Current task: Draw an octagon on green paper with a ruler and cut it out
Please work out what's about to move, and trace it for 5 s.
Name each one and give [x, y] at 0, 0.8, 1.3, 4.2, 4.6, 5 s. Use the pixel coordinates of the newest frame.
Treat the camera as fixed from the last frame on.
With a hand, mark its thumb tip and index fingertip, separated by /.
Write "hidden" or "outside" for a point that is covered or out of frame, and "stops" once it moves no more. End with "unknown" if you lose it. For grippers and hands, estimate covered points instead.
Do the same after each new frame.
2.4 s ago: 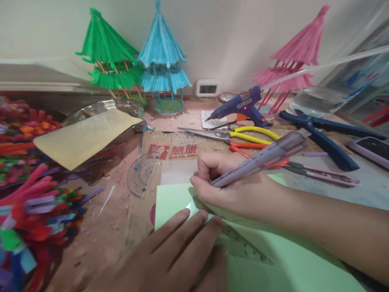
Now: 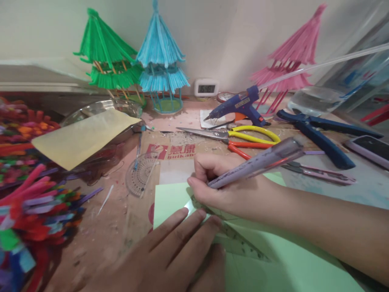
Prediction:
purple pen: [250, 166] [252, 165] [247, 163] [317, 201] [309, 202] [311, 204]
clear triangle ruler: [227, 237] [227, 237] [226, 234] hidden [221, 230] [220, 228]
right hand: [189, 184]/[208, 188] [192, 187]/[211, 189] [200, 192]/[219, 197] [230, 208]/[257, 220] [225, 213]/[251, 222] [229, 211]/[261, 224]

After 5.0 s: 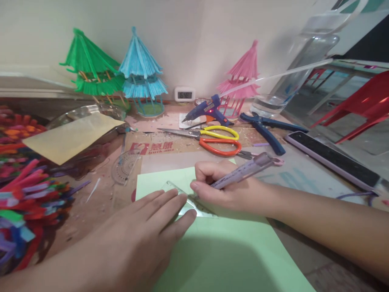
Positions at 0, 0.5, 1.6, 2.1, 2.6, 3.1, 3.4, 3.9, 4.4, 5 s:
purple pen: [236, 174] [257, 177] [238, 173] [246, 186] [247, 183] [246, 183] [245, 182] [242, 180] stops
clear triangle ruler: [188, 204] [191, 204] [186, 202] [185, 202] [185, 200] [186, 197] stops
left hand: [164, 228]/[191, 218] [166, 228]/[191, 216] [170, 241]/[185, 230] [159, 256]/[172, 244] [163, 240]/[182, 229] [166, 230]/[191, 221] [168, 228]/[194, 218] [169, 228]/[200, 218] [167, 227]/[199, 217] [165, 226]/[199, 216]
right hand: [189, 186]/[209, 192] [197, 185]/[215, 192] [194, 185]/[215, 192] [194, 192]/[215, 198] [200, 193]/[225, 195] [203, 194]/[226, 198] [203, 195]/[227, 198] stops

